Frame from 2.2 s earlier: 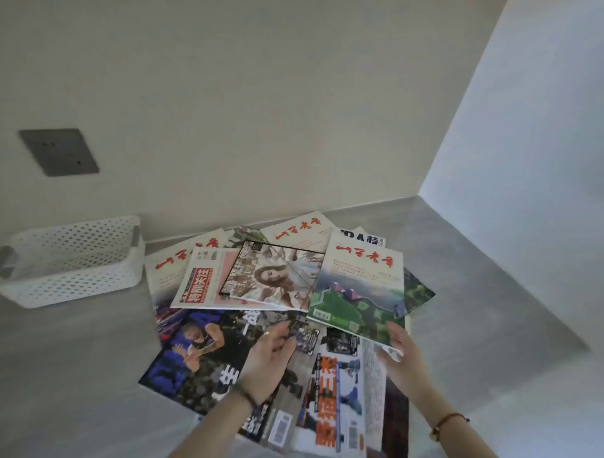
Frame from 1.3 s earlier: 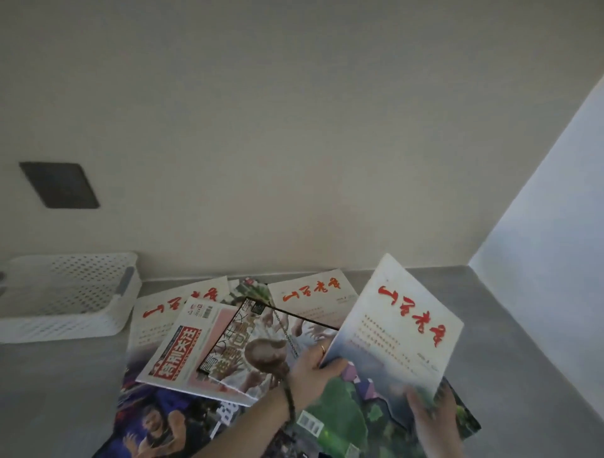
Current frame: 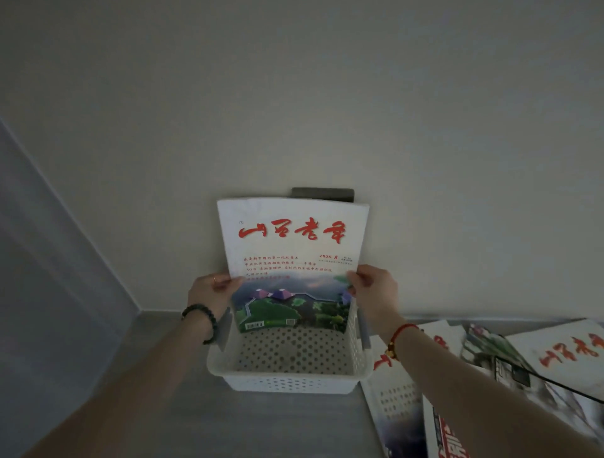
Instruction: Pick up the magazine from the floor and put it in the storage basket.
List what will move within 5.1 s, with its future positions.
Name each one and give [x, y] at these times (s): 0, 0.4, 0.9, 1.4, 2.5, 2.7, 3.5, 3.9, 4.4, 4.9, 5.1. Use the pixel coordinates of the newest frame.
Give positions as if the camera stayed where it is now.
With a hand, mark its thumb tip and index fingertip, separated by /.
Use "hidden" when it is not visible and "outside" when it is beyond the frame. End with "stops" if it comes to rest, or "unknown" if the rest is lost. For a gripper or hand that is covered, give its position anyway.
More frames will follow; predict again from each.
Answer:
white magazine with green landscape cover: [293, 267] [292, 267] [305, 270] [364, 251] stops
black-bordered magazine with girl in white: [557, 406] [557, 406] [557, 406] [557, 406] outside outside [360, 287] [300, 275] [297, 283] [286, 279] [286, 279]
left hand: [243, 275]/[238, 276] [241, 276]/[235, 282] [251, 283]/[244, 282] [250, 295]/[240, 290] outside outside [291, 309]/[309, 295] [252, 275]/[246, 270] [255, 283]/[236, 284] [362, 342]/[355, 344] [432, 404]/[406, 392]
right hand: [350, 272]/[345, 280] [344, 291]/[342, 288] [360, 285]/[354, 291] [448, 320]/[443, 308] outside outside [439, 299]/[444, 310] [350, 276]/[340, 274] [348, 288]/[349, 285] [504, 372]/[502, 361] [580, 452]/[575, 427]

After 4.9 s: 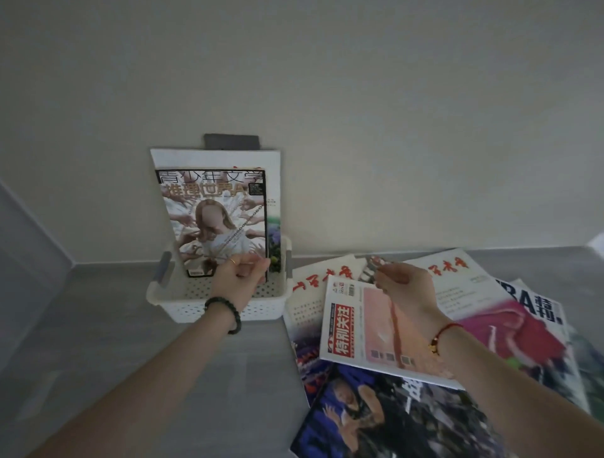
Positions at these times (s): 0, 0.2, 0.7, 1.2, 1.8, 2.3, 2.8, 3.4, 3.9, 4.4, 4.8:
Special Focus magazine with peach cover: [387, 332] [387, 332] [384, 321] [379, 337] [280, 233] [226, 218] [230, 231] [202, 221] stops
white magazine with magenta landscape cover: [481, 307] [481, 307] [481, 307] [481, 307] [481, 307] [481, 307] [481, 307] [481, 307] [481, 307] [458, 315] [465, 282]
left hand: [267, 260]/[263, 263] [321, 302]/[307, 299] [349, 350]/[311, 346] [376, 356]/[368, 330] [222, 249]/[225, 232] [177, 222]/[167, 221] [181, 231]/[172, 234] [319, 261]/[314, 269] [436, 303]/[437, 320] [458, 317]/[449, 303] [459, 291]/[460, 266]
right hand: [374, 275]/[375, 270] [416, 321]/[418, 308] [429, 363]/[418, 353] [401, 361]/[393, 338] [331, 238]/[325, 231] [265, 215]/[261, 217] [268, 224]/[272, 221] [424, 299]/[425, 290] [518, 344]/[519, 328] [519, 356]/[509, 335] [539, 282]/[531, 266]

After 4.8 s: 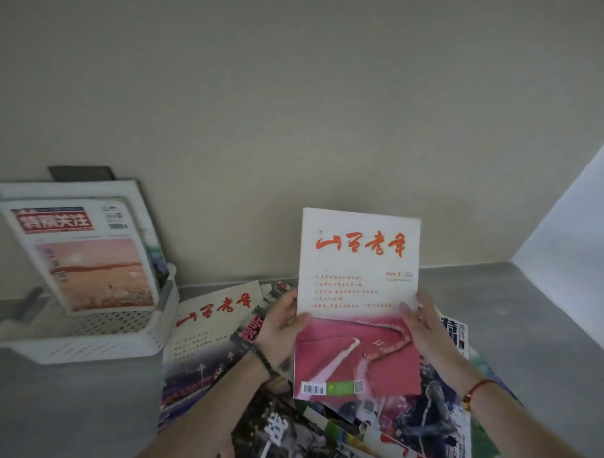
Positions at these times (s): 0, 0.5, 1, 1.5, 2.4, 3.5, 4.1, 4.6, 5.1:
white magazine with magenta landscape cover: [359, 304] [154, 233] [83, 241] [96, 251] [58, 267] stops
English magazine with woman in blue cardigan: [264, 316] [264, 316] [264, 316] [264, 316] [264, 316] [300, 359] [214, 292] [109, 218] [130, 264]
left hand: [312, 317]/[313, 290] [36, 247]/[40, 241] outside [41, 259]/[32, 260] [146, 301]/[145, 303] [268, 361]/[263, 353] [131, 306]/[133, 296] outside [50, 264]/[38, 261]
right hand: [398, 303]/[402, 286] [210, 239]/[202, 234] [136, 243]/[140, 235] [153, 252]/[160, 249] [295, 306]/[301, 294] [286, 419]/[289, 425] [246, 296]/[236, 296] [129, 231]/[133, 243] [146, 260]/[142, 265]

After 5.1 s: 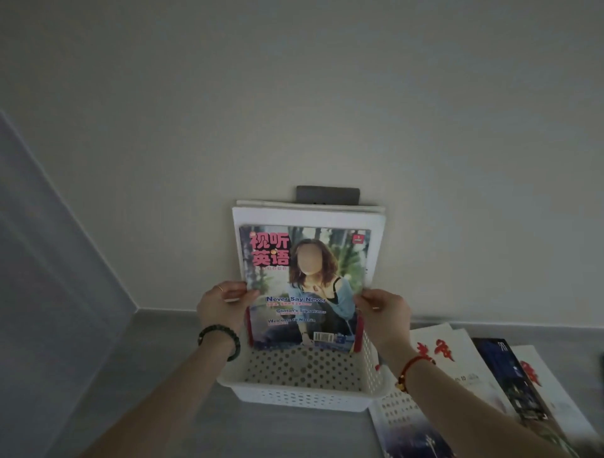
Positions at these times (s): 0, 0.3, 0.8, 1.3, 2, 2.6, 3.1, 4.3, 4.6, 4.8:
English magazine with woman in blue cardigan: [304, 288] [301, 288] [282, 283] [282, 283] [282, 283] [282, 283] [282, 283] hidden hidden hidden
white NBA magazine with large 3: outside outside outside outside outside [571, 375] [359, 237] [309, 286] stops
left hand: [260, 290]/[251, 287] [254, 291]/[237, 296] [385, 342]/[374, 341] outside/[587, 436] outside outside [312, 278]/[314, 267] [247, 292]/[247, 278] [253, 292]/[236, 284] [282, 315]/[275, 306]
right hand: [357, 296]/[353, 302] [364, 302]/[364, 298] [568, 377]/[565, 370] outside outside outside [486, 269]/[478, 272] [359, 284]/[362, 289] [380, 297]/[384, 280] [466, 335]/[465, 317]

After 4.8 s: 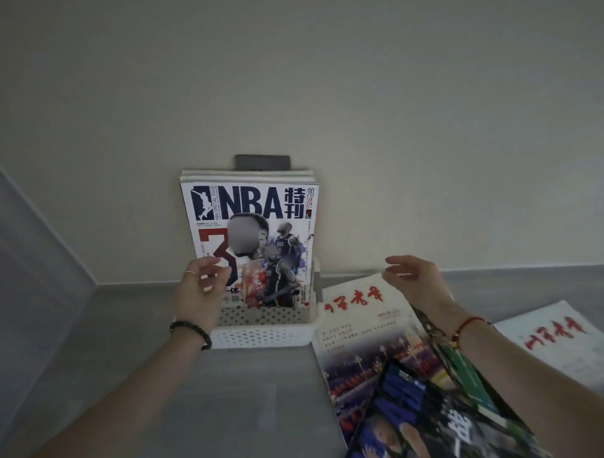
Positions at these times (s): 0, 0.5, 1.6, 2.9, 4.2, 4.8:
NBA magazine with white front and dark back: [434, 420] outside [412, 354] [254, 244] [258, 251] [258, 251]
left hand: [230, 267]/[223, 260] [371, 419]/[353, 396] [478, 354]/[417, 309] [205, 243]/[194, 239] [382, 405]/[378, 402] outside
right hand: [382, 273]/[383, 260] [477, 431]/[472, 394] [443, 412]/[438, 401] [301, 250]/[301, 246] [536, 449]/[528, 395] outside/[544, 449]

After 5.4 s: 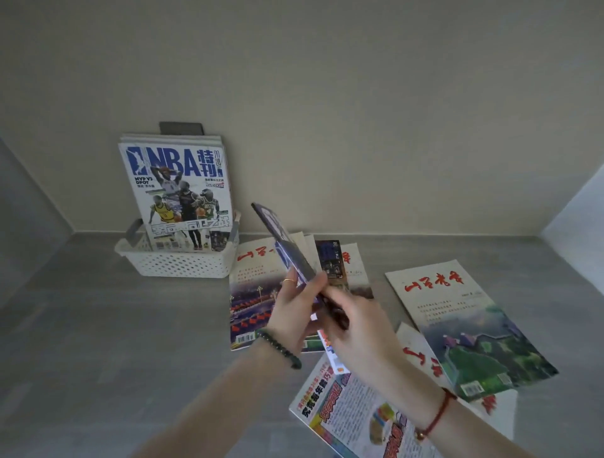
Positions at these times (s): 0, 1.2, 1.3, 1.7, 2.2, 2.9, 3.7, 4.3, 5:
navy NBA magazine with Wolves player: [302, 279] [151, 159] [158, 171] [175, 194] [180, 201] stops
white magazine with purple night street cover: [260, 293] [260, 293] [260, 293] [260, 293] [260, 293] [276, 287] [276, 279] [281, 296] [311, 301]
left hand: [328, 273]/[324, 270] [122, 167]/[122, 163] [131, 180]/[128, 174] [145, 201]/[129, 195] [153, 204]/[142, 203] [242, 300]/[243, 308] [236, 314]/[242, 312] [210, 246]/[195, 262] [210, 257]/[211, 253]
right hand: [313, 312]/[302, 290] [212, 167]/[211, 165] [215, 179]/[215, 177] [222, 201]/[219, 201] [244, 203]/[248, 196] [304, 306]/[309, 300] [319, 309]/[317, 298] [310, 295]/[308, 297] [341, 296]/[340, 299]

